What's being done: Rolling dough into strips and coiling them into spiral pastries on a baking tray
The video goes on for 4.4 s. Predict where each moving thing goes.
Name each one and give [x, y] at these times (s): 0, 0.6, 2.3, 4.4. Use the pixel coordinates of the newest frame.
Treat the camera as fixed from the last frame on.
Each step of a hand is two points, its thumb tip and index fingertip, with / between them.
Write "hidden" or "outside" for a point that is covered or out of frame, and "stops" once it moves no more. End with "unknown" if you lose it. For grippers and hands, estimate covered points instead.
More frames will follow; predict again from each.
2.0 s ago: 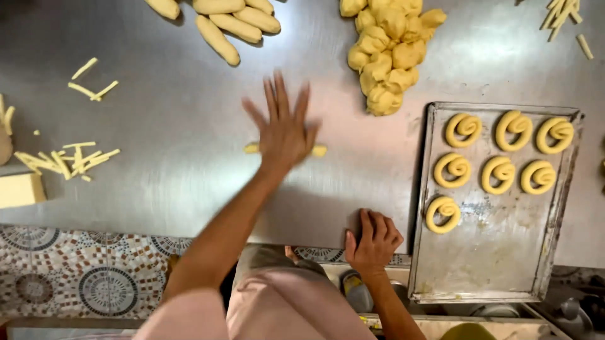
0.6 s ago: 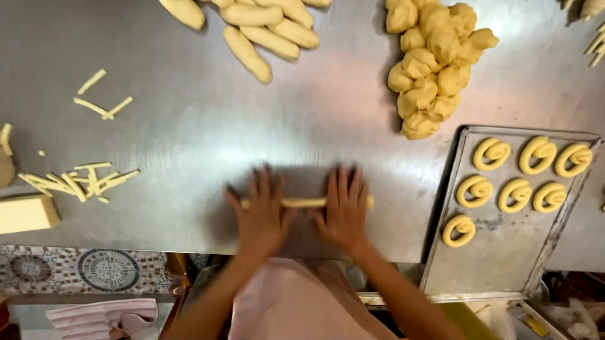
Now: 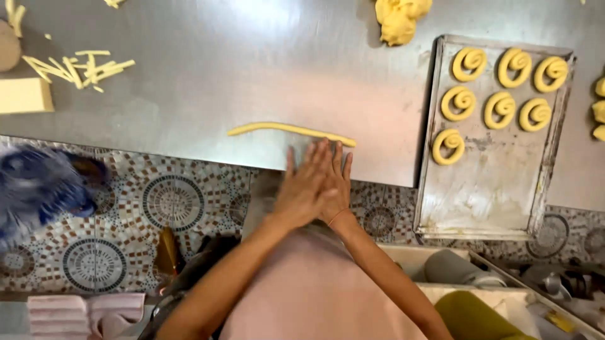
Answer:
yellow dough piece: [292, 128] [297, 108] [476, 112] [477, 145]
left hand: [332, 182]/[318, 144] [270, 90]/[257, 60] [383, 135]/[381, 134] [402, 68]/[404, 50]
right hand: [305, 177]/[318, 144] [342, 121]/[368, 92] unknown

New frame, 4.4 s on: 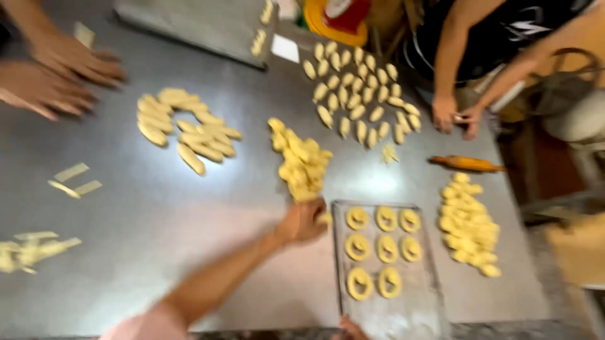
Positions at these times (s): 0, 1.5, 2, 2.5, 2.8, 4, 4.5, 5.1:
yellow dough piece: [323, 218] [265, 237] [262, 225] [264, 275] [263, 284] [264, 249] [257, 282] [262, 265]
left hand: [323, 226]/[322, 214] [165, 274]/[168, 260] [165, 276]/[169, 259] [243, 291]/[249, 278] [250, 309]/[262, 278] [248, 214]/[234, 189] [205, 288]/[211, 266] [274, 195]/[273, 193]
right hand: [339, 321]/[345, 322] [237, 219]/[260, 193] [232, 206]/[252, 177] [279, 291]/[272, 277] [244, 308]/[259, 279] [290, 237]/[316, 214] [295, 309]/[308, 280] outside

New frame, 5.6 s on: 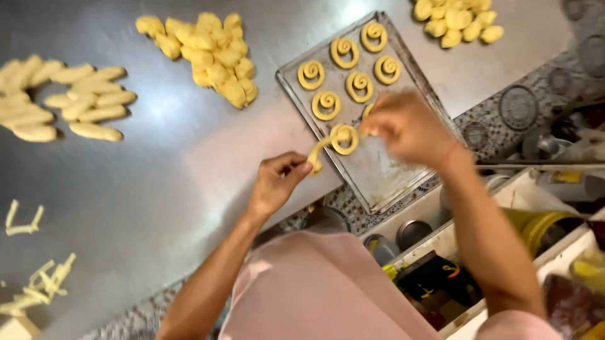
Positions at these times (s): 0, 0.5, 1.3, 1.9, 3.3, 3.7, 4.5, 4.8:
yellow dough piece: [323, 148] [389, 148] [403, 102] stops
yellow dough piece: hidden hidden [232, 91] [208, 211] [208, 204] [209, 217] [197, 161] [229, 220]
left hand: [314, 168]/[314, 166] [397, 128]/[398, 141] [242, 94]/[220, 96] [200, 236]/[170, 218] [166, 250]/[142, 243] [226, 219]/[196, 204] [157, 141]/[122, 128] [205, 241]/[187, 225]
right hand: [370, 126]/[366, 131] [410, 136]/[403, 128] [424, 141]/[427, 126] [210, 221]/[206, 187] [197, 215]/[186, 184] [233, 219]/[231, 187] [225, 130]/[239, 93] [261, 234]/[255, 203]

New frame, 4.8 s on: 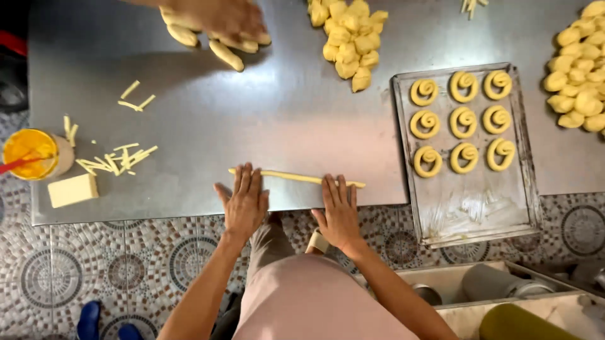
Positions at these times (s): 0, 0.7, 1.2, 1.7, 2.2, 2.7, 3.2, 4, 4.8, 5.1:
yellow dough piece: [297, 177] [242, 205] [336, 173] [414, 209] [432, 197] stops
yellow dough piece: hidden hidden hidden hidden hidden [355, 71] [360, 54] [320, 148] [295, 115] [284, 157]
left hand: [266, 185]/[257, 163] [269, 114]/[268, 112] [320, 166]/[324, 168] [423, 196]/[419, 205] [399, 175]/[390, 161] [356, 91]/[359, 79] [367, 89]/[368, 73] [206, 181]/[201, 178] [204, 181]/[203, 179] [203, 177]/[202, 177]
right hand: [315, 204]/[325, 173] [249, 295]/[254, 302] [371, 182]/[369, 180] [425, 215]/[430, 199] [432, 193]/[445, 181] [386, 219]/[394, 208] [364, 200]/[367, 183] [323, 149]/[318, 144] [271, 111]/[285, 72] [259, 174]/[273, 137]

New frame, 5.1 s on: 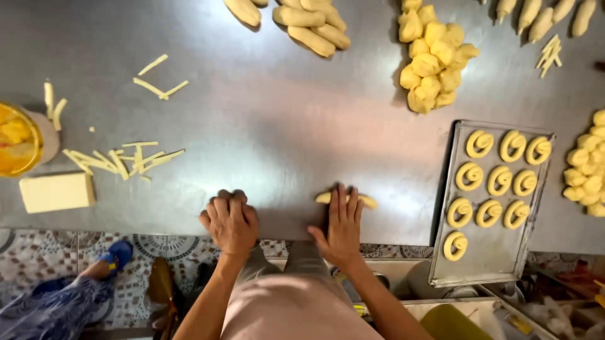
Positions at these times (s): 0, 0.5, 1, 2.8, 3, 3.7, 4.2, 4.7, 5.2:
yellow dough piece: [346, 199] [355, 203] [371, 206] [508, 320] [531, 275] [484, 299] [486, 267] [512, 251] [509, 253]
left hand: [244, 200]/[242, 200] [345, 235]/[343, 204] [363, 204]/[349, 174] [426, 247]/[432, 240] [428, 270]/[422, 265] [477, 283]/[468, 288] [496, 271]/[486, 261] [433, 253]/[432, 241] [459, 222]/[467, 201]
right hand: [310, 209]/[336, 173] [322, 220]/[342, 191] [366, 214]/[384, 184] outside unknown

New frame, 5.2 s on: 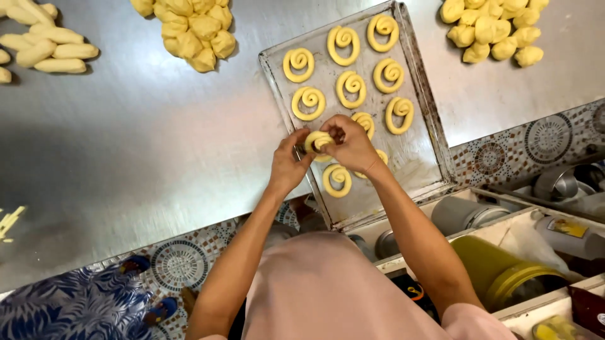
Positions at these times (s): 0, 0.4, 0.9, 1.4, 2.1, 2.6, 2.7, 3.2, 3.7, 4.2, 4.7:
yellow dough piece: [364, 124] [364, 124] [360, 135] [362, 126] stops
yellow dough piece: [399, 115] [399, 115] [399, 115] [399, 115] [400, 128] [401, 113] stops
left hand: [314, 154]/[307, 129] [312, 150]/[303, 134] [346, 153]/[340, 124] [362, 150]/[341, 121] [394, 140]/[386, 113] [314, 200]/[312, 184] [327, 196]/[326, 181] [362, 172]/[356, 165] [319, 201]/[316, 179] [295, 212]/[287, 190] [199, 53]/[185, 38]
right hand: [320, 147]/[323, 128] [331, 137]/[329, 120] [365, 143]/[366, 126] [368, 124]/[369, 109] [409, 126]/[413, 106] [376, 168]/[377, 149] [383, 168]/[388, 146] [378, 166]/[377, 153] [334, 193]/[329, 180] [340, 176]/[344, 157] [382, 236]/[386, 220]

